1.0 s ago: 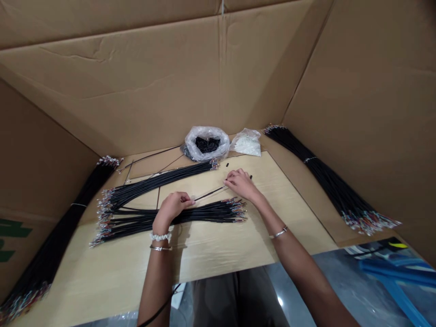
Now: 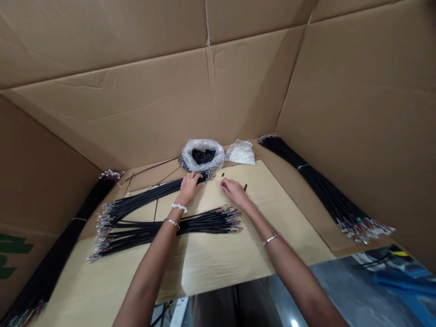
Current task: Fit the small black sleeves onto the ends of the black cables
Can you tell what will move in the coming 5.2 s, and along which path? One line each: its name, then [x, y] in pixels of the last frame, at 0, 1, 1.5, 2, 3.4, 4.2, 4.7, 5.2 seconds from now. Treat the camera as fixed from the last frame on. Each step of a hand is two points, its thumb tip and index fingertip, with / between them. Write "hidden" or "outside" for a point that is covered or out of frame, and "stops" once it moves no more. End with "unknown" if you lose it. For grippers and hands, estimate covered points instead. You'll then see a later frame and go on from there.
black cable with wire ends: [163, 189] [158, 197] [162, 197] stops
short black sleeve: [223, 174] [223, 174] [220, 179] [217, 189] [212, 194] [214, 190] [211, 192] [210, 193]
left hand: [203, 184]/[201, 178] [203, 189]/[201, 188] [204, 198]/[204, 197] [206, 200]/[212, 194] [210, 199]/[211, 198] [207, 195]/[207, 195] stops
right hand: [223, 187]/[221, 187] [233, 173]/[231, 174] [221, 179]/[221, 184] [216, 187]/[218, 192] [211, 191]/[215, 199] [213, 189]/[215, 194] [210, 194]/[210, 194] [211, 193]/[211, 192]

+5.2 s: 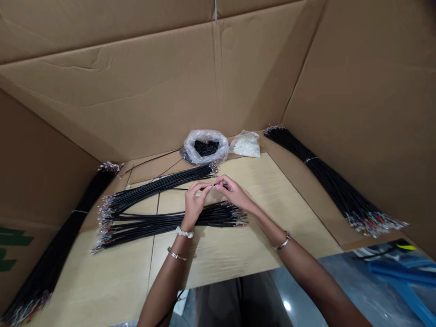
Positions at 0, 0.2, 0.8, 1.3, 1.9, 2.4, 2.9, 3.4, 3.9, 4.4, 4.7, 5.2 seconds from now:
left hand: [212, 187]/[211, 188] [212, 188]/[212, 188] [215, 190]/[214, 189] [208, 190]/[209, 188] [213, 193]/[214, 192] [217, 194]/[218, 191] [212, 192]/[211, 189] [217, 194]/[219, 191] [216, 192]/[218, 191] [211, 186]/[211, 188] stops
right hand: [216, 186]/[215, 185] [216, 186]/[215, 186] [216, 189]/[216, 191] [219, 185]/[221, 190] [216, 186]/[223, 198] [217, 184]/[223, 194] [219, 182]/[225, 192] [217, 184]/[225, 194] [221, 190]/[217, 181] stops

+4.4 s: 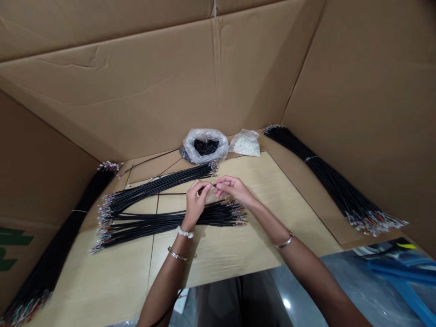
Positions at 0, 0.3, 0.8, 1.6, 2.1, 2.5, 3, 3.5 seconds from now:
left hand: [211, 185]/[210, 188] [212, 187]/[212, 188] [212, 187]/[213, 188] [215, 193]/[212, 182] [210, 190]/[211, 189] [213, 192]/[214, 191] [216, 193]/[217, 189] [193, 185]/[191, 194]
right hand: [217, 186]/[216, 185] [217, 186]/[216, 184] [217, 186]/[216, 183] [216, 190]/[213, 189] [218, 188]/[217, 188] [217, 189]/[217, 192] [219, 187]/[221, 195] [221, 185]/[228, 193]

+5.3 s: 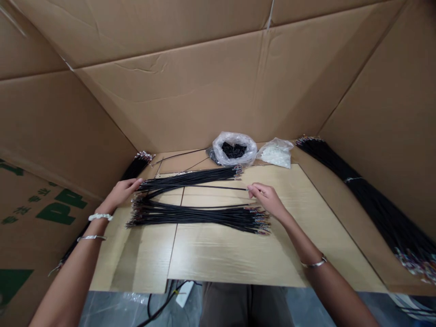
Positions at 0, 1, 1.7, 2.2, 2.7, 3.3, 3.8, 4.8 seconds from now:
black cable with wire ends: [194, 186] [193, 188] [193, 202] [193, 206] [193, 206] [197, 206] [200, 206] [194, 197]
long black sleeve: hidden hidden hidden [251, 192] [251, 192] [251, 192] [254, 187] [260, 172]
left hand: [143, 180]/[137, 189] [144, 187]/[142, 187] [168, 209]/[170, 200] [155, 208]/[147, 205] [147, 201]/[145, 200] [153, 198]/[150, 195] [155, 197]/[149, 193] [146, 196]/[148, 196]
right hand: [248, 186]/[252, 198] [246, 188]/[248, 199] [236, 205]/[236, 200] [225, 222]/[224, 209] [225, 221]/[225, 209] [155, 206]/[157, 203] [166, 208]/[164, 208] [153, 206]/[150, 207]

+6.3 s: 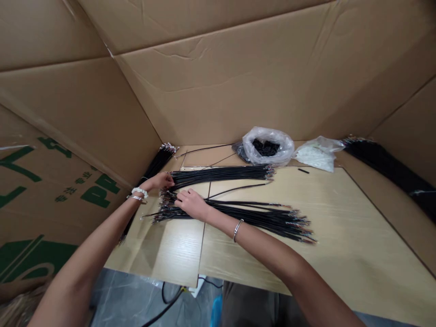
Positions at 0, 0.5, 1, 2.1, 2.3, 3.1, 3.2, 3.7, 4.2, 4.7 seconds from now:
black cable with wire ends: [220, 193] [220, 193] [223, 194] [224, 201] stops
right hand: [178, 204]/[179, 204] [184, 192]/[182, 194] [189, 192]/[186, 194] [181, 197]/[175, 195] [177, 198]/[173, 193] [173, 195]/[171, 193] [174, 196]/[171, 194] [175, 197]/[173, 196] stops

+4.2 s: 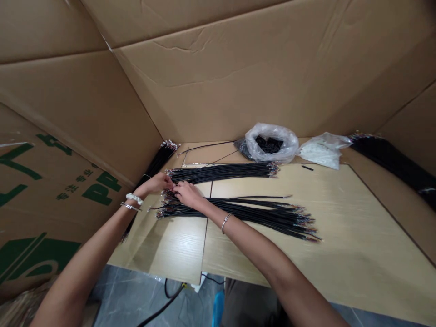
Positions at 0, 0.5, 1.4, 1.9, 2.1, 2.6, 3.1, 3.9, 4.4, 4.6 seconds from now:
left hand: [176, 188]/[171, 190] [177, 188]/[172, 190] [175, 193]/[172, 187] [168, 196]/[167, 193] stops

